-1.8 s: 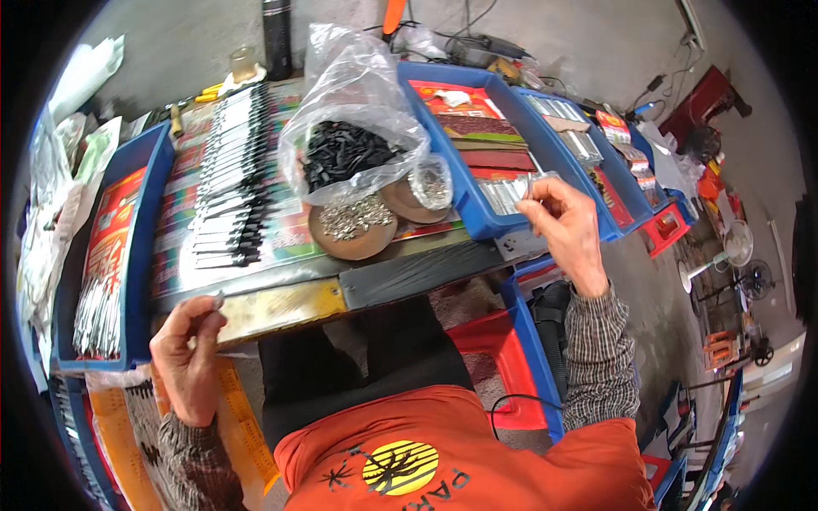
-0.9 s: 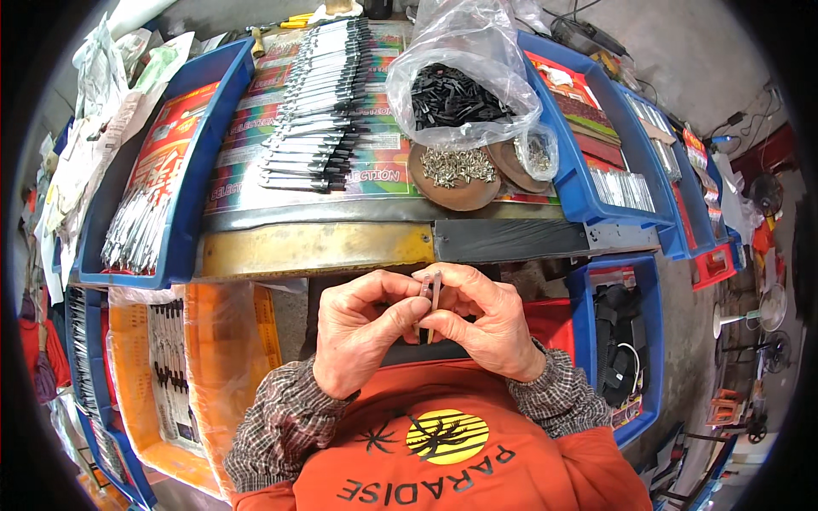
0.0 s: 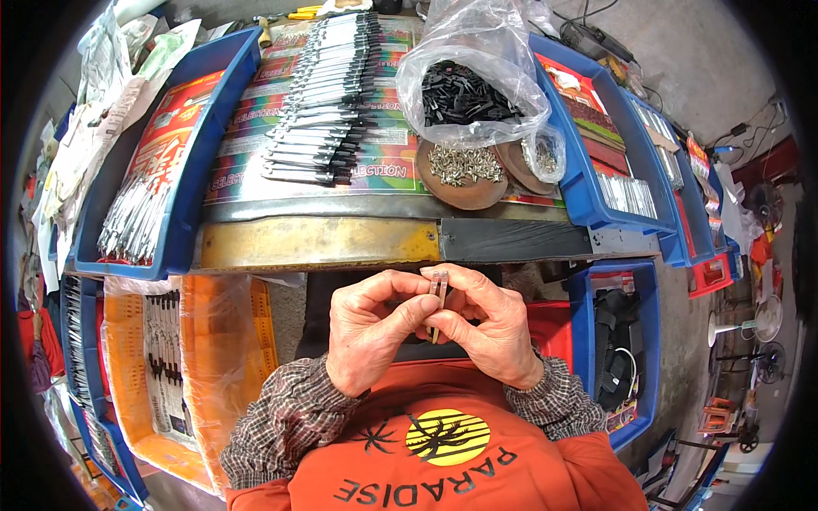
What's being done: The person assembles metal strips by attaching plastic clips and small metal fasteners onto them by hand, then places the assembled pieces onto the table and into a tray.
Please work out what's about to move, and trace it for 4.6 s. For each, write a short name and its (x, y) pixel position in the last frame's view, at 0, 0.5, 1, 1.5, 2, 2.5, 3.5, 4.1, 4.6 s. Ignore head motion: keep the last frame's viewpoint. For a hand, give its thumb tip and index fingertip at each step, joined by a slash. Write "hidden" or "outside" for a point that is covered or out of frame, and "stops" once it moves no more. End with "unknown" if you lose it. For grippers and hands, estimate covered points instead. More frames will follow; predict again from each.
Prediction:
shaped silver metal strip: (433, 294) (431, 293) (431, 292) (429, 290) (425, 333) (446, 279) (408, 268) (416, 287) (426, 300)
flat silver metal strip: (440, 304) (439, 304) (436, 303) (434, 305) (429, 336) (449, 282) (410, 273) (419, 292) (428, 305)
black plastic clip: hidden hidden hidden hidden hidden hidden hidden (458, 239) (454, 289)
left hand: (429, 302)/(435, 289) (428, 301)/(434, 288) (430, 299)/(435, 290) (430, 294)/(434, 292) (431, 327)/(435, 322) (445, 295)/(440, 278) (394, 283)/(398, 270) (403, 298)/(408, 286) (412, 312)/(419, 299)
right hand: (430, 315)/(427, 267) (429, 316)/(426, 266) (426, 314)/(422, 263) (423, 315)/(422, 262) (441, 316)/(432, 298) (449, 284)/(445, 269) (484, 114)/(483, 108) (476, 243)/(466, 228) (468, 283)/(456, 273)

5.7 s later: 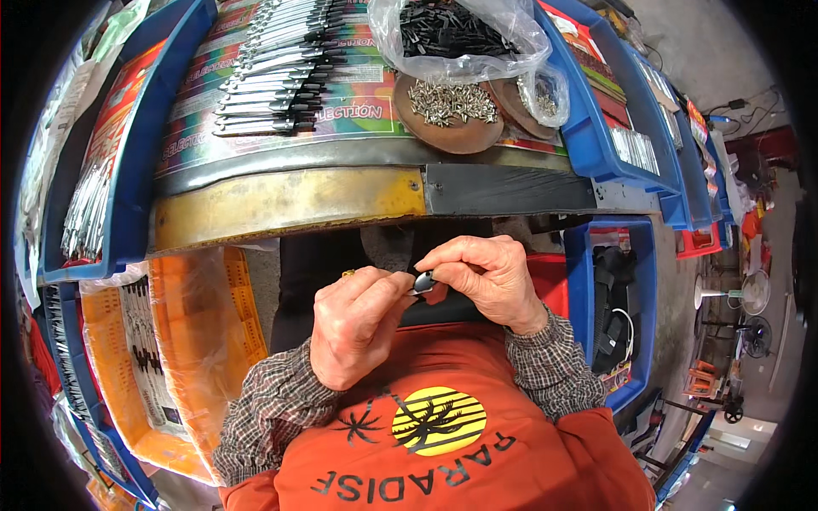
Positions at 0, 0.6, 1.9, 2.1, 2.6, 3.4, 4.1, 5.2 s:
shaped silver metal strip: (417, 285) (415, 285) (417, 306) (419, 306) (418, 308) (419, 300) (422, 291) (388, 252)
black plastic clip: (426, 280) (430, 279) (430, 305) (435, 303) (434, 305) (433, 299) (437, 289) (406, 245)
left hand: (401, 297)/(410, 283) (399, 298)/(407, 284) (407, 316)/(408, 302) (408, 317)/(409, 303) (409, 319)/(408, 305) (407, 313)/(410, 297) (410, 301)/(414, 286) (378, 262)/(377, 248)
right hand: (432, 272)/(422, 262) (420, 299)/(416, 273) (422, 312)/(419, 296) (424, 313)/(421, 299) (427, 314)/(424, 298) (426, 310)/(425, 288) (431, 301)/(431, 274) (449, 162)/(473, 124)

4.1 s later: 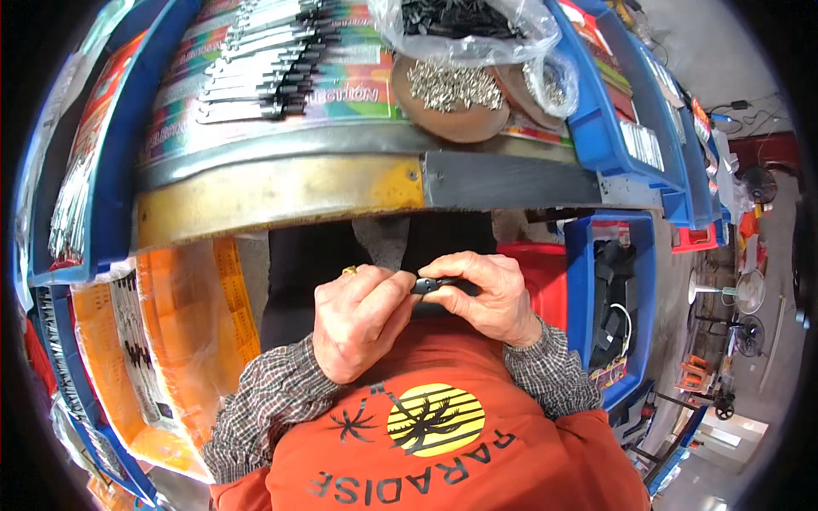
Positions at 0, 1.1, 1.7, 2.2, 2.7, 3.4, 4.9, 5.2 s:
shaped silver metal strip: (418, 286) (381, 245) (384, 251) (394, 259) hidden hidden (388, 251) (382, 248)
black plastic clip: (433, 284) (401, 239) (404, 244) (416, 253) (409, 266) hidden (407, 244) (400, 242)
left hand: (404, 297)/(409, 281) (371, 256)/(370, 242) (370, 262)/(371, 248) (380, 274)/(379, 259) (392, 285)/(392, 268) (391, 282)/(398, 266) (376, 262)/(378, 248) (371, 259)/(370, 246)
right hand: (427, 296)/(427, 268) (447, 150)/(474, 110) (454, 144)/(464, 136) (433, 226)/(437, 217) (420, 259)/(428, 251) (421, 287)/(417, 261) (460, 141)/(479, 109) (443, 144)/(474, 107)

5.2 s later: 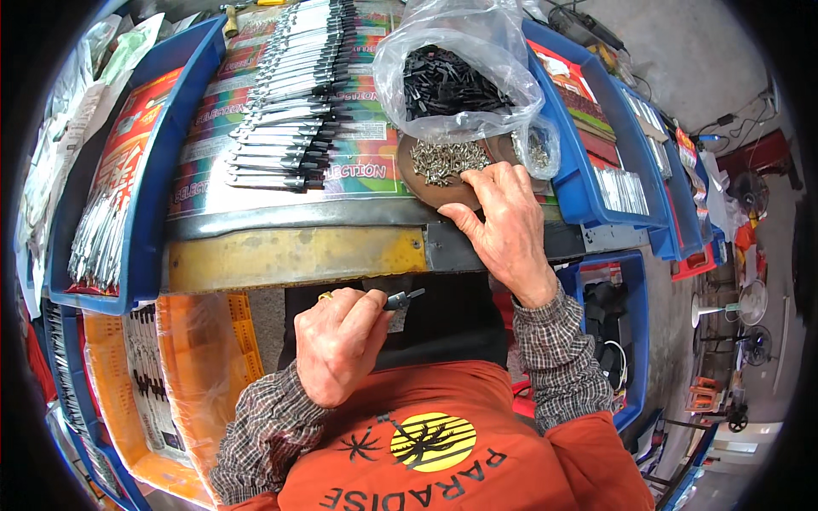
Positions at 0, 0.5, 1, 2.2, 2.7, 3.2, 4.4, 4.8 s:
left hand: (381, 312)/(380, 301) (383, 315)/(383, 304) (388, 326)/(387, 312) (387, 329)/(390, 314) (267, 178)/(270, 166) (296, 131)/(303, 118) (140, 183)/(140, 172) (138, 208)/(137, 200)
right hand: (442, 210)/(468, 175) (456, 209)/(464, 203) (460, 231)/(462, 224) (421, 325)/(415, 312) (438, 261)/(443, 252) (437, 262)/(441, 256) (445, 252)/(447, 247) (447, 252)/(449, 249)

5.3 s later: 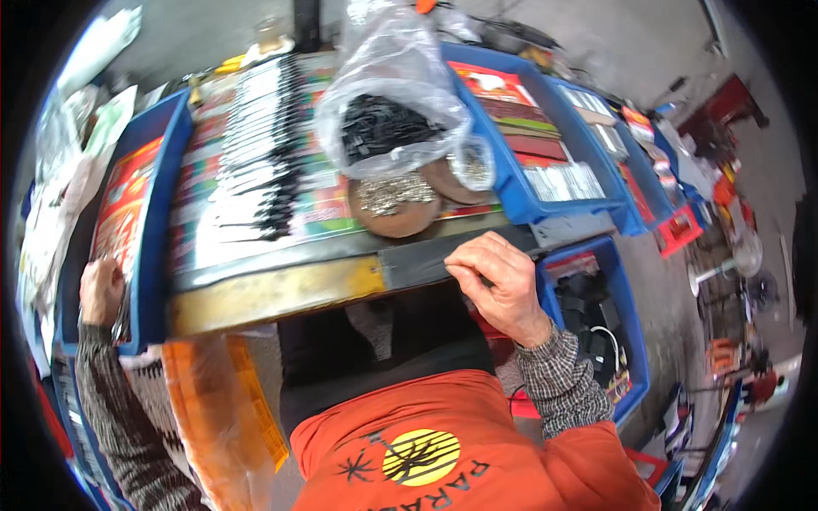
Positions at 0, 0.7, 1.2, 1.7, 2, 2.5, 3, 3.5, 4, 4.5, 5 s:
shaped silver metal strip: hidden hidden hidden (189, 272) (247, 288) (374, 307) (387, 322) (391, 323) (389, 319) (403, 335) (384, 308)
flat silver metal strip: hidden hidden hidden (597, 159) (573, 157) (444, 290) (399, 332) (398, 331) (396, 331) (406, 339) (388, 313)
left hand: (114, 274)/(112, 275) (96, 267)/(94, 272) (99, 272)/(97, 255) (188, 291)/(189, 278) (242, 306)/(244, 291) (373, 324)/(375, 309) (386, 328)/(391, 317) (390, 328)/(396, 320) (390, 325)/(396, 320) (403, 352)/(402, 335) (381, 322)/(378, 309)
right hand: (456, 264)/(460, 259) (590, 162)/(584, 154) (596, 167)/(587, 160) (595, 168)/(599, 167) (571, 182)/(575, 178) (439, 296)/(434, 290) (396, 341)/(379, 297) (394, 341)/(379, 298) (394, 340)/(378, 292) (407, 338)/(401, 328) (401, 289)/(402, 278)

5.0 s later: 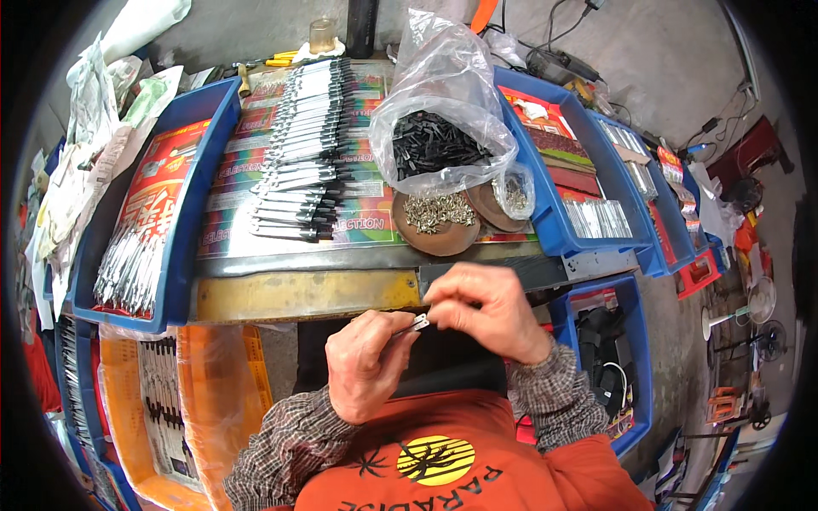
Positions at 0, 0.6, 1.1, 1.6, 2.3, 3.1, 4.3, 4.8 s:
shaped silver metal strip: (417, 321) (391, 317) (396, 326) (413, 349) (418, 355) (422, 370) (421, 383) (421, 382)
flat silver metal strip: (419, 326) (394, 322) (399, 330) (416, 352) (422, 359) (423, 373) hidden hidden
black plastic clip: hidden hidden (459, 215) (439, 335) (434, 349) (432, 363) (433, 379) (433, 378)
left hand: (411, 334)/(411, 321) (382, 329)/(384, 318) (387, 339)/(388, 326) (403, 361)/(409, 346) (412, 367)/(414, 353) (407, 378)/(413, 367) (414, 391)/(416, 379) (411, 391)/(415, 378)
right hand: (437, 305)/(438, 295) (476, 159)/(476, 156) (464, 225)/(465, 209) (449, 337)/(440, 321) (440, 352)/(434, 335) (430, 372)/(425, 357) (430, 385)/(424, 372) (429, 382)/(421, 371)

